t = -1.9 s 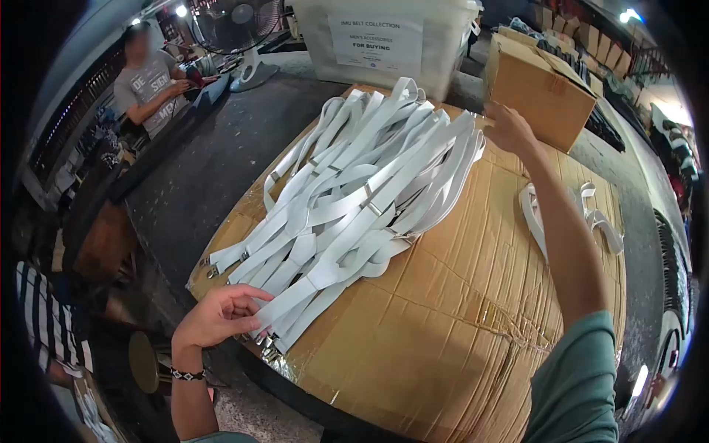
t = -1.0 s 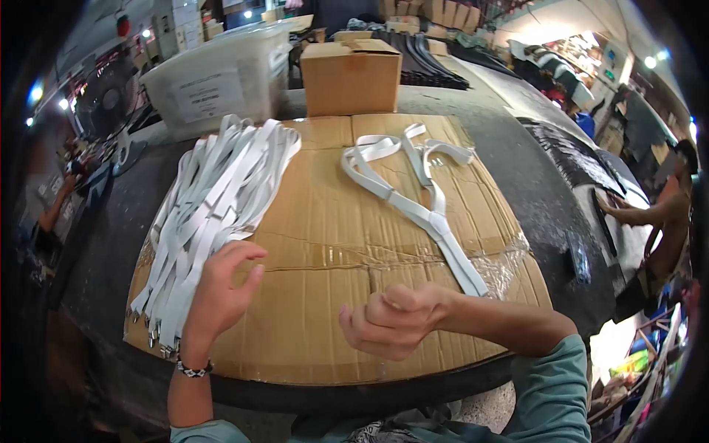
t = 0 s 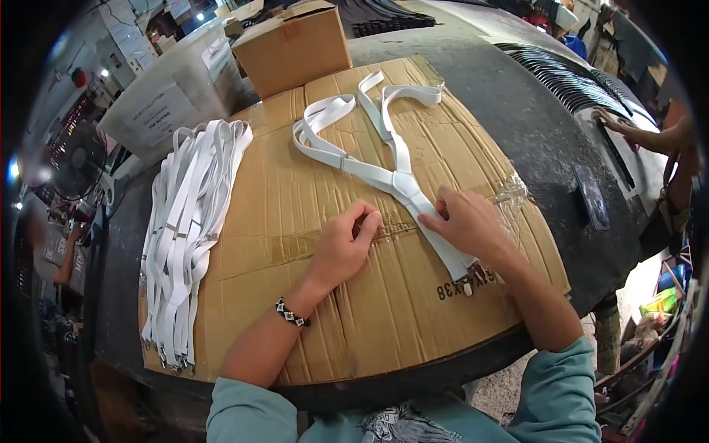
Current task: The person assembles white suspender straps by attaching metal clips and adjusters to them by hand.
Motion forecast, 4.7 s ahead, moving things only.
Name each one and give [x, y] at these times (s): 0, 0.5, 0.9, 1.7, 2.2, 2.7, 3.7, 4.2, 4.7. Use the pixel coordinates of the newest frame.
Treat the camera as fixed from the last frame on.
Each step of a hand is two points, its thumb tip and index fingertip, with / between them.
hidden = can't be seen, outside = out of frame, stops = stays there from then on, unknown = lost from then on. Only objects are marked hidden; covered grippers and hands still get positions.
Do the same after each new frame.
white Y-shaped suspenders: [404, 183] [393, 172] [395, 178] [373, 178] [369, 186] [381, 180] [498, 143] [352, 126] [243, 133]
left hand: [376, 216]/[375, 223] [395, 223]/[381, 221] [400, 235]/[380, 227] [387, 238]/[387, 222] [396, 237]/[390, 221] [427, 275]/[405, 242] [487, 241]/[420, 107] unknown
right hand: [423, 218]/[444, 211] [408, 258]/[401, 245] [412, 267]/[404, 251] [393, 263]/[408, 235] [405, 254]/[410, 225] [415, 270]/[405, 254] unknown

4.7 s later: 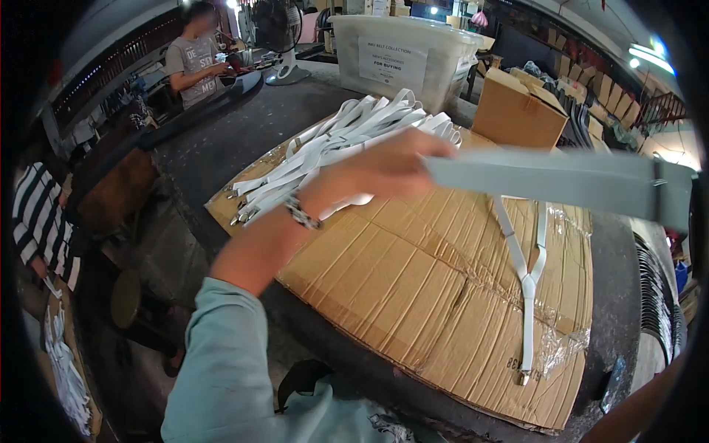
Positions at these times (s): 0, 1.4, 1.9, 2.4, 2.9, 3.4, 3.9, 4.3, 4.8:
white Y-shaped suspenders: [543, 177] [431, 245] [439, 248] [437, 256] [436, 256] [432, 257] stops
small brownish rubber lump: hidden hidden hidden hidden [493, 321] [483, 325] [472, 328] [476, 335] [487, 336]
left hand: [440, 190]/[444, 182] [488, 285]/[494, 278] [469, 310]/[484, 305] [457, 323]/[463, 317] [463, 325]/[471, 320] [453, 325]/[462, 320] [447, 327]/[460, 323] stops

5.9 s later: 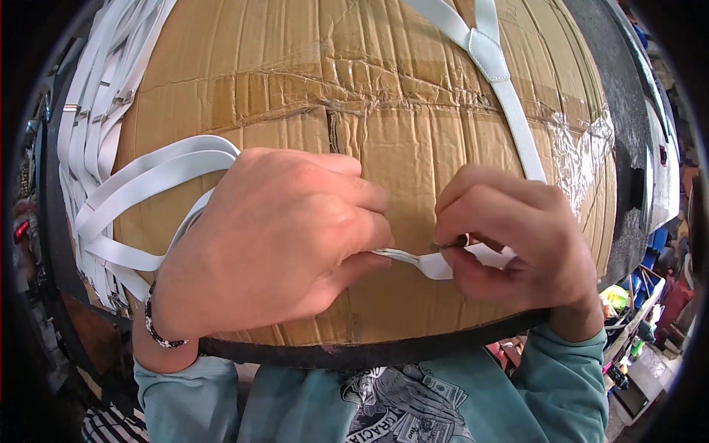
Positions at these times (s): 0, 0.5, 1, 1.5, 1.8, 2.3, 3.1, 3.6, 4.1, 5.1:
small brownish rubber lump: [452, 243] [452, 244] [438, 259] [413, 259] [395, 259] [400, 260] hidden hidden hidden hidden
left hand: [351, 261]/[361, 241] [347, 266]/[359, 243] [348, 264]/[370, 243] [348, 262]/[367, 243] [354, 264]/[374, 247] [354, 265]/[369, 248] [345, 263]/[363, 245] stops
right hand: [455, 252]/[446, 243] [459, 251]/[444, 241] [448, 266]/[437, 258] [449, 255]/[436, 245] [428, 262]/[423, 252] [429, 261]/[433, 257] [438, 267]/[443, 265] [436, 261]/[442, 258] [424, 262]/[425, 265] [418, 267]/[423, 265]

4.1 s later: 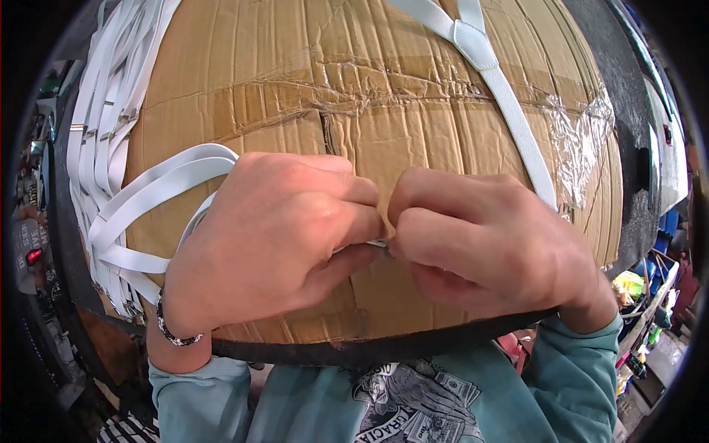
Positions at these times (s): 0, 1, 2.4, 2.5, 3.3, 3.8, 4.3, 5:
white Y-shaped suspenders: [205, 162] [206, 162] [208, 162] [208, 160] [189, 160] [176, 172] [230, 191] [219, 209]
small brownish rubber lump: hidden hidden [427, 245] [405, 254] [557, 82] [508, 169] [552, 154] [519, 152]
left hand: [351, 256]/[364, 235] [351, 257]/[363, 238] [351, 259]/[368, 240] [352, 259]/[371, 241] [369, 226]/[406, 194] [390, 207]/[414, 163] [372, 220]/[442, 111] [425, 262]/[435, 186]
right hand: [422, 253]/[420, 254] [416, 258]/[418, 254] [445, 252]/[443, 246] [428, 252]/[427, 247] [567, 96]/[551, 54] [523, 180]/[510, 139] [556, 168]/[546, 132] [528, 159]/[502, 131]

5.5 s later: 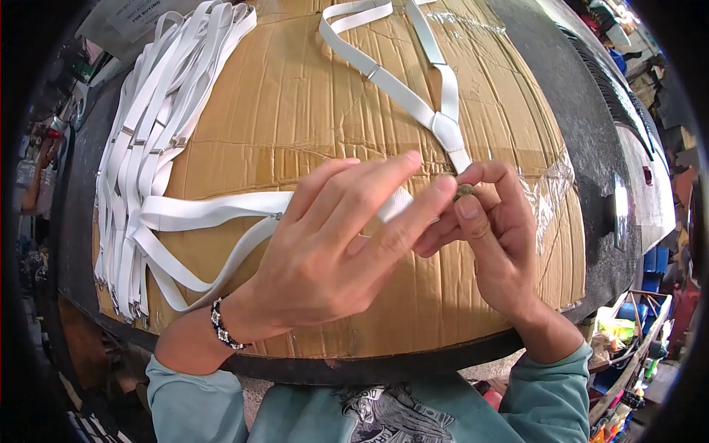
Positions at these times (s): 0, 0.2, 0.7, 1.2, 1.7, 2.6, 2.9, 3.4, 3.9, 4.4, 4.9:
white Y-shaped suspenders: [271, 207] [271, 206] [270, 213] [272, 227] [268, 233] stops
small brownish rubber lump: [463, 192] [462, 199] [462, 205] [447, 207] [424, 239] hidden hidden [400, 272] [401, 269] [403, 266] hidden
left hand: [390, 233]/[430, 185] [392, 239]/[420, 181] [406, 261]/[387, 241] [422, 289]/[381, 259] [379, 276]/[370, 264] [377, 287]/[373, 267] [377, 285]/[371, 266] [376, 284]/[375, 266] [376, 283]/[373, 265] [378, 284]/[371, 264] [384, 268]/[364, 262]
right hand: [468, 197]/[456, 181] [465, 203]/[453, 187] [465, 210]/[456, 192] [451, 208]/[437, 193] [425, 247]/[420, 227] [418, 267]/[412, 253] [405, 274]/[399, 263] [415, 274]/[410, 267] [420, 269]/[412, 261] [415, 266]/[422, 260] [417, 247]/[425, 238]

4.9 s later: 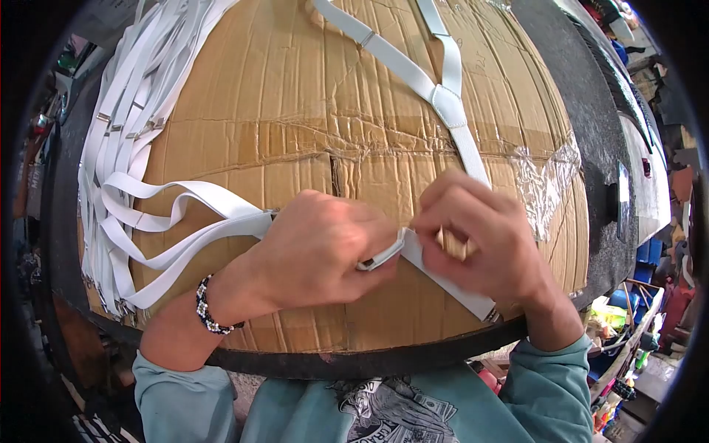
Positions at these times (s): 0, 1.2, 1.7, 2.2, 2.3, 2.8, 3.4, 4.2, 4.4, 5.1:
white Y-shaped suspenders: [249, 218] [250, 221] [252, 220] [252, 237] [251, 238] [274, 177] [265, 198] [281, 210] [279, 208] [267, 204]
small brownish rubber lump: hidden [425, 209] [439, 188] [428, 196] [431, 193] [458, 192] [438, 210] [416, 237] [436, 225] [448, 197]
left hand: [384, 256]/[361, 250] [409, 267]/[411, 206] [394, 261]/[429, 194] [420, 292]/[441, 211] [415, 287]/[436, 210] [417, 233]/[397, 128] [399, 233]/[425, 176] [388, 247]/[411, 219] [392, 245]/[411, 208] [405, 276]/[419, 161]
right hand: [421, 233]/[431, 224] [430, 219]/[426, 204] [441, 196]/[434, 185] [434, 198]/[423, 193] [434, 196]/[423, 192] [461, 195]/[453, 178] [444, 218]/[437, 197] [430, 244]/[430, 227] [440, 234]/[448, 211] [455, 200]/[452, 186]

